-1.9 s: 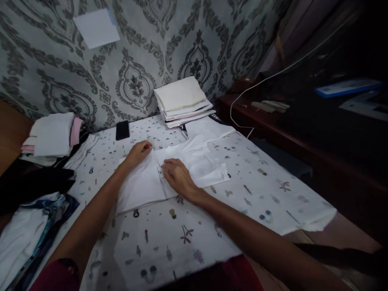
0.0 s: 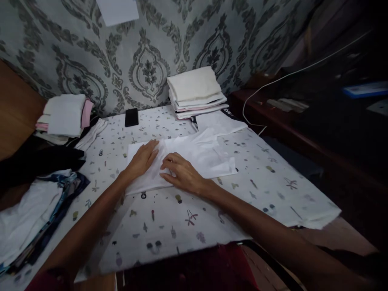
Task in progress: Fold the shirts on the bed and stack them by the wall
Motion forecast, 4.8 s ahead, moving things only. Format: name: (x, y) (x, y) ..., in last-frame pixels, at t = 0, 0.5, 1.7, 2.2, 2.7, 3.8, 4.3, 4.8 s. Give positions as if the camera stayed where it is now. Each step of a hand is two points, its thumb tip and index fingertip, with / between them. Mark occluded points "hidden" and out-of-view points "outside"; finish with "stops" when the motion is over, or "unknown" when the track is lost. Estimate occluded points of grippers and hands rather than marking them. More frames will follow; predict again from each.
white shirt: (181, 159) (180, 158) (177, 160) (171, 164) (152, 172) (177, 175) (181, 174) (183, 174)
left hand: (157, 152)/(159, 143) (161, 174)/(163, 161) (136, 147)/(132, 150) (138, 159)/(138, 153) (122, 157)/(122, 152) (180, 136)/(179, 141) (183, 139)/(183, 141) (184, 143)/(186, 138)
right hand: (162, 175)/(161, 172) (169, 180)/(165, 186) (145, 159)/(151, 145) (143, 153)/(148, 147) (137, 152)/(130, 151) (201, 165)/(195, 157) (208, 179)/(206, 167) (212, 180)/(209, 166)

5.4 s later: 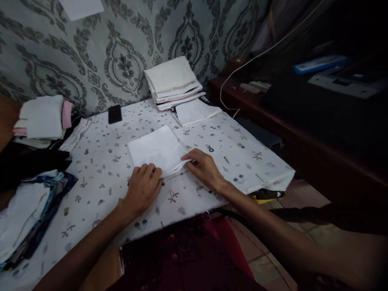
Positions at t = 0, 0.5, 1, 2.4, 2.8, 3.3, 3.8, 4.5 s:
left hand: (159, 177)/(159, 177) (150, 179)/(158, 177) (168, 190)/(169, 170) (126, 139)/(126, 139) (142, 192)/(137, 193) (140, 187)/(137, 192) (138, 194)/(139, 198) (147, 172)/(145, 174)
right hand: (187, 162)/(180, 161) (194, 168)/(183, 166) (159, 150)/(155, 143) (154, 143)/(157, 134) (153, 144)/(156, 135) (146, 151)/(144, 142) (134, 171)/(133, 158) (166, 134)/(161, 124)

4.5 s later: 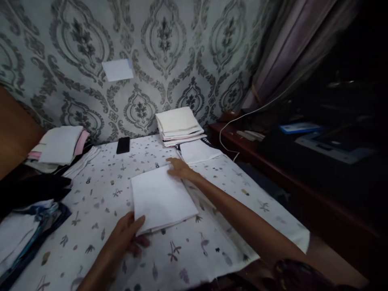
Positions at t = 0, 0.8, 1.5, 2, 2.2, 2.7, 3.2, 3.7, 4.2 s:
white shirt: (162, 197) (147, 205) (177, 129) (179, 117) (179, 117) (175, 118) stops
left hand: (148, 214)/(145, 215) (131, 207)/(130, 201) (161, 131)/(158, 122) (165, 122)/(162, 117) (164, 122)/(161, 116) unknown
right hand: (170, 171)/(166, 160) (157, 173)/(161, 175) (187, 124)/(184, 122) (187, 116)/(188, 112) (190, 115)/(188, 111) (173, 114)/(173, 108) (165, 122)/(165, 117) (155, 153)/(152, 153) (143, 182)/(142, 182)

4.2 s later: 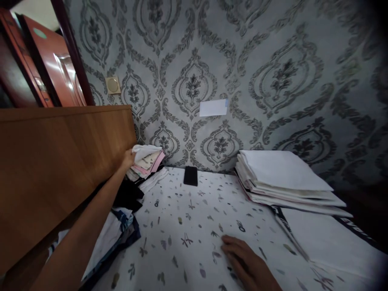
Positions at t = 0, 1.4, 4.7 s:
small white towel: hidden (185, 238) (139, 155)
black shirt: (129, 196) (129, 196) outside
right hand: (228, 254)/(219, 248) outside/(208, 275) outside/(230, 280)

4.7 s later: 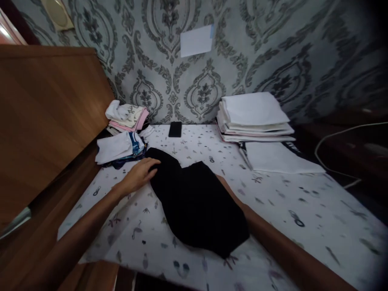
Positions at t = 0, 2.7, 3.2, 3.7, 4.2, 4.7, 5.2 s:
black shirt: (197, 206) (193, 200) (191, 200) (190, 196) (195, 195) (190, 193) (188, 209)
left hand: (153, 168)/(160, 161) (125, 186)/(126, 185) (153, 161)/(155, 157) (141, 152)/(139, 152) (170, 171)/(172, 160) (160, 206)/(167, 191) (150, 244)/(160, 241)
right hand: (206, 185)/(195, 183) (296, 260)/(283, 248) (246, 166)/(239, 162) (232, 150)/(230, 148) (213, 160)/(209, 152) (236, 217)/(235, 210) outside

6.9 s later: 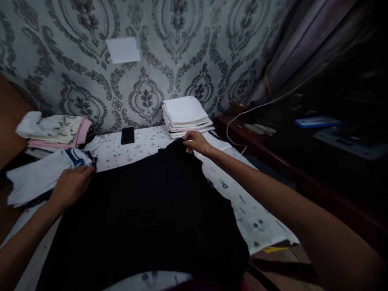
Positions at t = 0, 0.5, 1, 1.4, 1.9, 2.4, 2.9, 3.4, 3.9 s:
left hand: (91, 175)/(94, 175) (85, 194)/(90, 193) (76, 197)/(80, 193) (76, 199)/(82, 193) (77, 202)/(80, 193) (96, 193)/(97, 182) (174, 182)/(174, 169) (194, 190)/(196, 173) (175, 231)/(178, 202)
right hand: (184, 145)/(183, 143) (200, 185)/(194, 183) (191, 164)/(187, 165) (194, 162)/(194, 163) (198, 161)/(197, 162) (198, 158)/(196, 156) (205, 169)/(202, 168) (204, 163)/(201, 161) (212, 217)/(201, 200)

